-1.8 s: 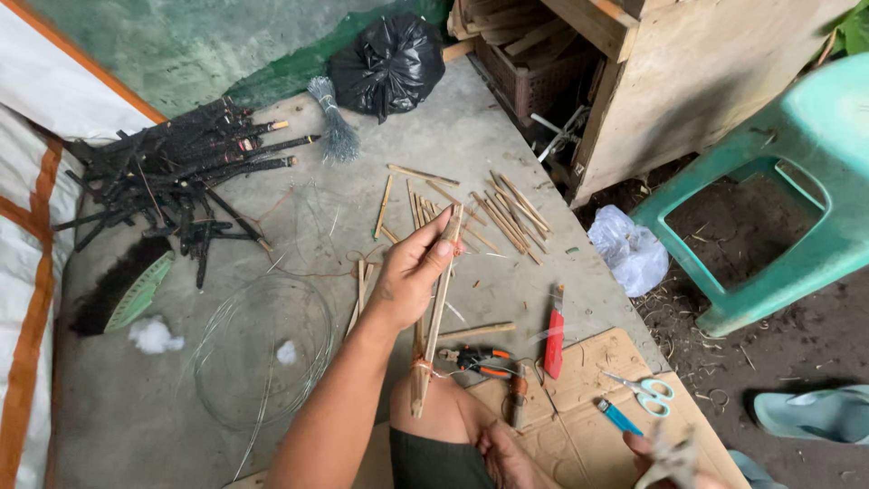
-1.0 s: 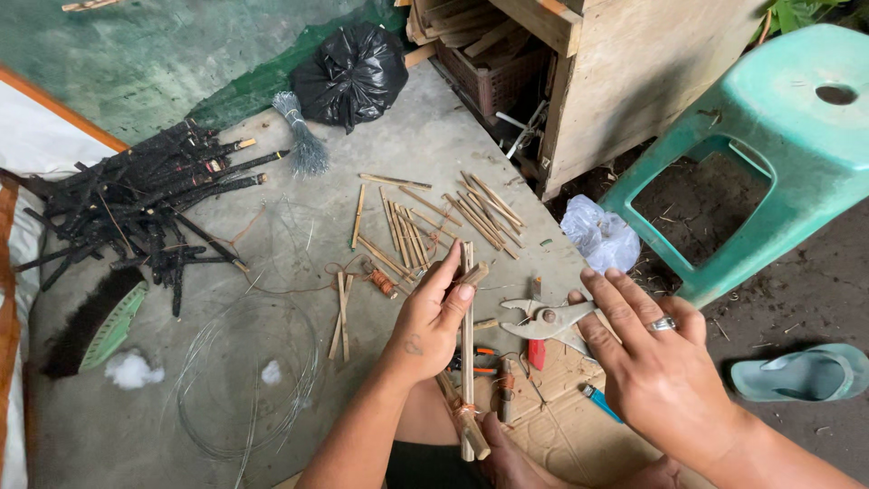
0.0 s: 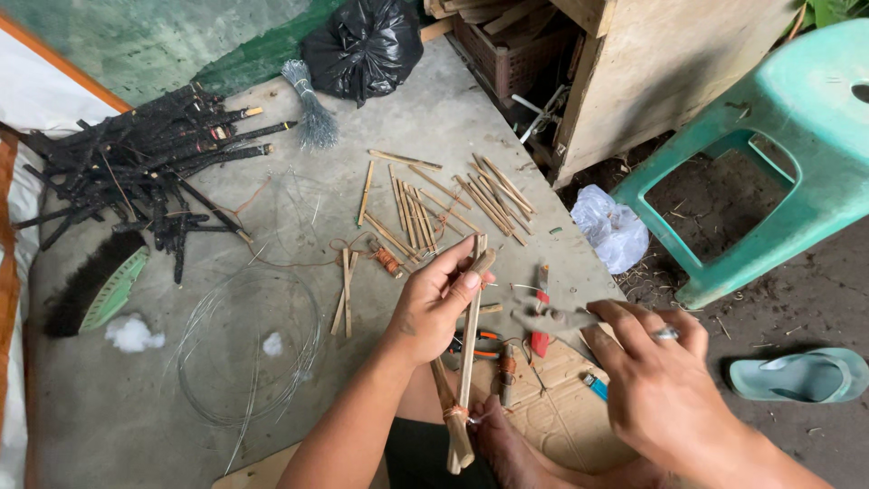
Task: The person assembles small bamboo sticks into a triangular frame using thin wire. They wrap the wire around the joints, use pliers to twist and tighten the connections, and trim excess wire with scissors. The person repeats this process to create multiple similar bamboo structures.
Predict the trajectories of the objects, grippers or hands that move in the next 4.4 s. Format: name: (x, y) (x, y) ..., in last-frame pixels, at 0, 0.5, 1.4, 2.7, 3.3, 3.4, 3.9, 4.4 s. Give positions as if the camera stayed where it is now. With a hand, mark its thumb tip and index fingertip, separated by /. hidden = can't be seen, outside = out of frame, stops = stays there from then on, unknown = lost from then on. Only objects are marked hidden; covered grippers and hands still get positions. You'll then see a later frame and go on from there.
triangular bamboo frame: (466, 360) (472, 377) (470, 382) (470, 393) (448, 382) stops
gray metal pliers: (568, 322) (564, 315) (557, 326) (553, 381) (596, 329) (584, 332) (541, 326) (541, 327)
thin wire strand: (478, 418) (482, 436) (484, 443) (504, 438) (527, 449) (525, 454) (512, 457) (511, 458)
left hand: (476, 275)/(479, 239) (490, 299)/(496, 258) (490, 300)/(497, 262) (498, 365)/(515, 291) (500, 311)/(510, 277) (496, 305)/(505, 271) (487, 294)/(499, 266) (484, 293)/(498, 270)
right hand: (622, 377)/(589, 325) (630, 359)/(593, 315) (617, 374)/(597, 340) (574, 409)/(560, 430) (604, 366)/(576, 354) (608, 366)/(571, 312) (597, 347)/(552, 282) (593, 343)/(551, 279)

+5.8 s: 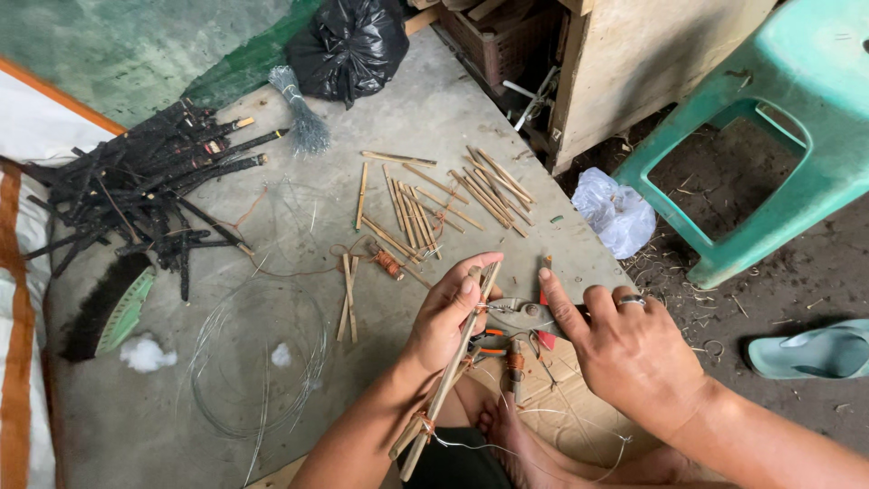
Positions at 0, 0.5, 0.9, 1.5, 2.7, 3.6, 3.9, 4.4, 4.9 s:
triangular bamboo frame: (448, 374) (447, 376) (457, 388) (446, 384) (454, 389) stops
gray metal pliers: (538, 315) (544, 333) (551, 364) (571, 339) (537, 315) (572, 371) (594, 320) (549, 320) (538, 333)
left hand: (471, 279)/(495, 257) (483, 301)/(499, 262) (488, 335)/(508, 281) (491, 293)/(506, 268) (475, 269)/(488, 261) (491, 327)/(513, 283) (490, 294)/(505, 268) (492, 282)/(503, 268) (487, 287)/(500, 269)
right hand: (588, 333)/(543, 269) (600, 359)/(553, 303) (568, 393)/(542, 394) (585, 361)/(561, 331) (583, 344)/(527, 290) (585, 399)/(577, 399) (603, 346)/(592, 347) (599, 350)/(546, 289) (588, 351)/(530, 293)

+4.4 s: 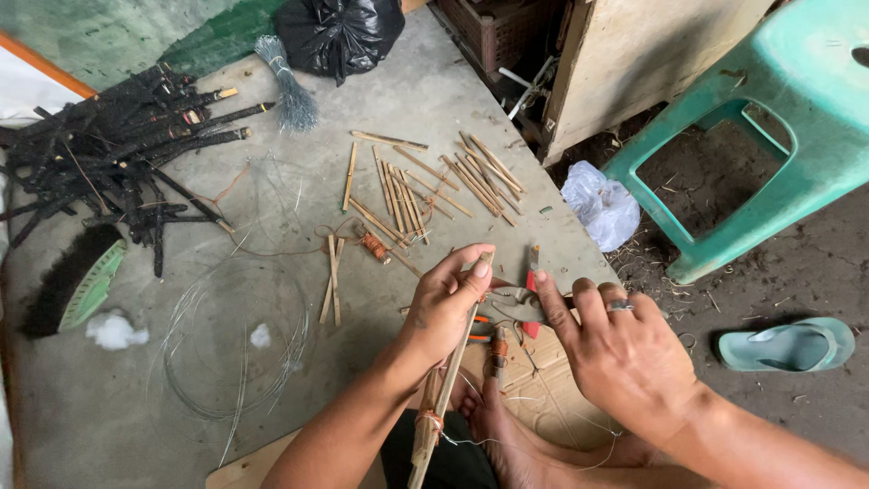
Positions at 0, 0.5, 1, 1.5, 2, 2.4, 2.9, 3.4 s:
triangular bamboo frame: (447, 374) (442, 375) (441, 375) (446, 374) (444, 372) (435, 376) (438, 372) (340, 325)
gray metal pliers: (540, 306) (529, 318) (538, 325) (546, 304) (532, 308) (532, 328) (529, 314) (687, 320)
thin wire strand: (500, 441) (495, 446) (487, 441) (496, 443) (496, 444) (493, 449) (488, 435) (442, 366)
left hand: (485, 266)/(495, 253) (480, 271)/(493, 255) (485, 285)/(498, 256) (482, 264)/(492, 252) (478, 264)/(493, 254) (480, 283)/(497, 257) (484, 271)/(494, 247) (301, 243)/(330, 211)
right hand: (587, 336)/(540, 274) (577, 337)/(523, 278) (572, 351)/(534, 304) (595, 334)/(542, 269) (584, 333)/(524, 277) (557, 357)/(545, 343) (570, 341)/(524, 292) (679, 330)/(672, 327)

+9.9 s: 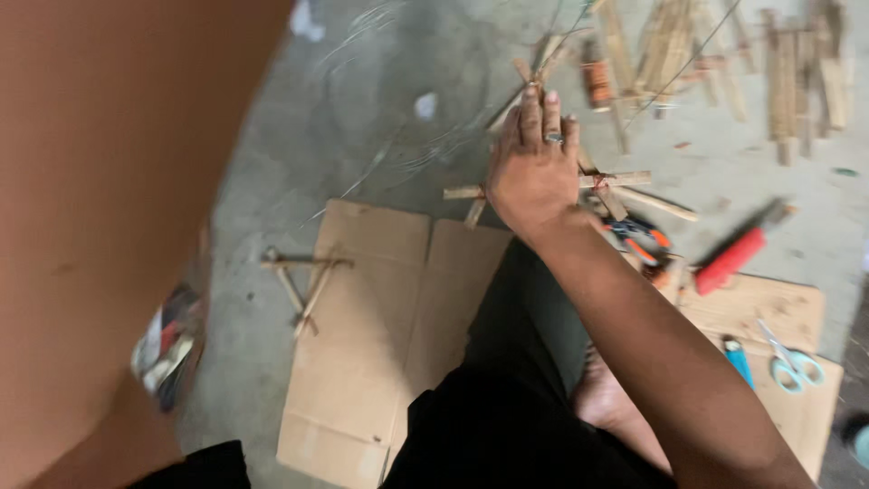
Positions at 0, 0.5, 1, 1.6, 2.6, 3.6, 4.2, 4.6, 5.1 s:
triangular bamboo frame: (543, 149) (344, 311) stops
pale flat bamboo stick: hidden (481, 133) (481, 133) (481, 133) (481, 133) (480, 155) (490, 175) (493, 170) (484, 156)
flat bamboo stick: hidden (474, 136) (474, 136) (474, 136) (474, 136) (489, 156) (497, 177) (499, 176) (485, 161)
right hand: (492, 154)/(515, 108) (422, 279)/(395, 256) (442, 299)/(438, 278) (710, 386)/(721, 370) (685, 402)/(691, 389) (698, 357)/(706, 340) (707, 334)/(703, 326) (711, 342)/(713, 335) (708, 337)/(710, 333)

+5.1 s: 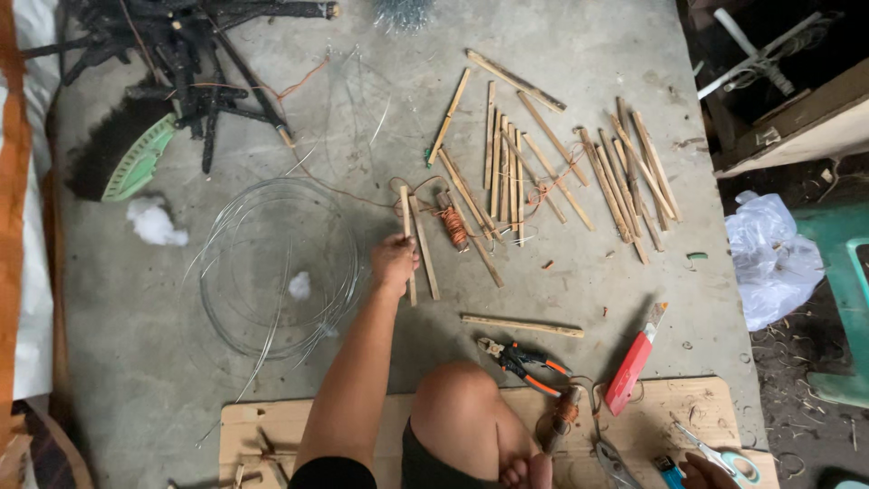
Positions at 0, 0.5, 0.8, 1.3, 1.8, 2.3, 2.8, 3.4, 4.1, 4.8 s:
pale flat bamboo stick: (409, 246) (470, 240) (447, 209) (450, 210) (410, 209) (407, 200) (409, 198) (412, 189) stops
brown bamboo stick: (551, 139) (551, 139) (526, 118) (561, 78) (574, 138) (557, 176) (551, 161) (545, 172) stops
left hand: (413, 239)/(414, 239) (470, 231)/(472, 227) (448, 205)/(450, 205) (448, 207)/(453, 204) (413, 207)/(412, 203) (410, 202)/(406, 198) (412, 200)/(407, 193) (416, 193)/(411, 186) stops
right hand: (670, 421)/(673, 410) (599, 241)/(606, 223) (535, 130)/(542, 119) (547, 90)/(540, 92) (567, 138)/(561, 140) (553, 175)/(545, 179) (564, 177)/(570, 165) (628, 174)/(641, 164) (644, 175)/(643, 177) (635, 179)/(638, 174)

